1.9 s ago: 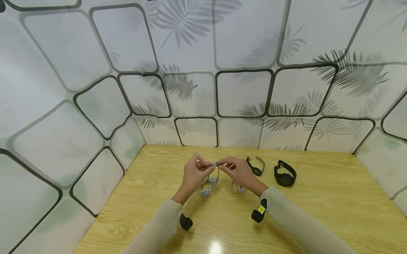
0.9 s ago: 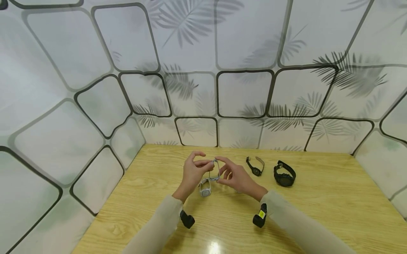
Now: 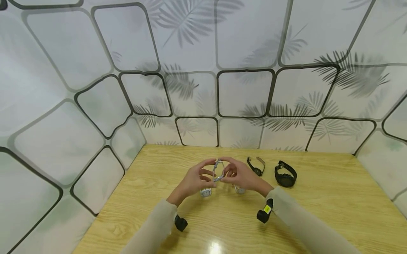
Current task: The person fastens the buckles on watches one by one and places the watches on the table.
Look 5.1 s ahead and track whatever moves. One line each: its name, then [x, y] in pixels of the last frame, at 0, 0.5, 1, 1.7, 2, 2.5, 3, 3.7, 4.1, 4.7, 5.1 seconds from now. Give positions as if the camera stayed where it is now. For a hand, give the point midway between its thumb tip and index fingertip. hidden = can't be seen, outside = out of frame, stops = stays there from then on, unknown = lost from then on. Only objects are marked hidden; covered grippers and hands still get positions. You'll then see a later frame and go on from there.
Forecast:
blue-gray wristwatch: [218, 171] [217, 172] [215, 166] [213, 162] [211, 163] stops
left hand: [216, 172] [216, 171] [214, 166] [213, 161] [211, 162] [211, 163] [211, 164] [210, 164] [207, 160] [211, 151] [222, 151]
right hand: [218, 169] [218, 170] [217, 164] [215, 159] [212, 161] [212, 163] [213, 163] [214, 163] [223, 153] [241, 151] [251, 154]

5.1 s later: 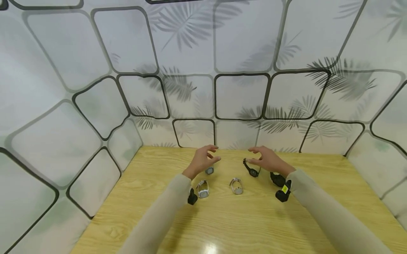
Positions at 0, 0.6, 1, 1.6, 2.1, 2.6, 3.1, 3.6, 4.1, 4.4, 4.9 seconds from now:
left hand: [219, 153] [234, 158] [242, 161] [246, 163] [247, 165] [248, 169] [248, 170] [247, 170] [247, 169] [246, 168] [244, 164]
right hand: [248, 155] [252, 161] [252, 164] [252, 165] [252, 167] [252, 168] [252, 168] [251, 167] [252, 167] [250, 165] [250, 162]

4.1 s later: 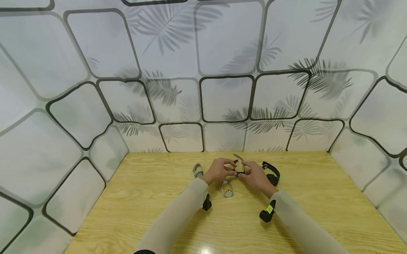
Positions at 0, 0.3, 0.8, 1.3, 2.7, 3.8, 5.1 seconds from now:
slim black-strap wristwatch: [240, 168] [239, 167] [236, 168] [234, 168] [225, 169] [225, 170] [221, 182]
left hand: [236, 170] [235, 169] [233, 166] [232, 167] [222, 166] [219, 163] [217, 166]
right hand: [241, 168] [239, 166] [239, 163] [235, 166] [227, 163] [231, 155] [226, 167]

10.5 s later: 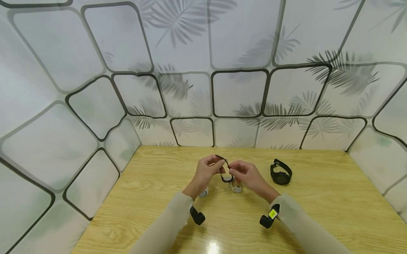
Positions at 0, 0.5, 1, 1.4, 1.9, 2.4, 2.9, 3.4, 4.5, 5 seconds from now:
slim black-strap wristwatch: [226, 172] [226, 173] [226, 173] [226, 172] [221, 165] [221, 166] [222, 169] [224, 170] stops
left hand: [225, 161] [226, 163] [228, 163] [228, 163] [227, 162] [228, 163] [228, 165] stops
right hand: [229, 168] [229, 168] [229, 168] [230, 166] [230, 156] [225, 159] [226, 157] [228, 155] stops

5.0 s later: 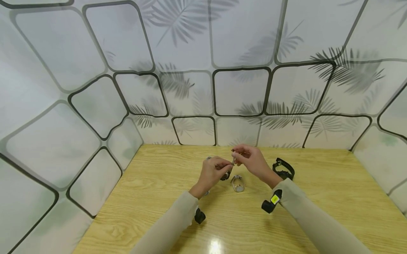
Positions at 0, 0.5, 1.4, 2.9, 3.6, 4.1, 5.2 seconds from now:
right hand: [232, 152] [232, 152] [231, 155] [232, 162] [231, 166] stops

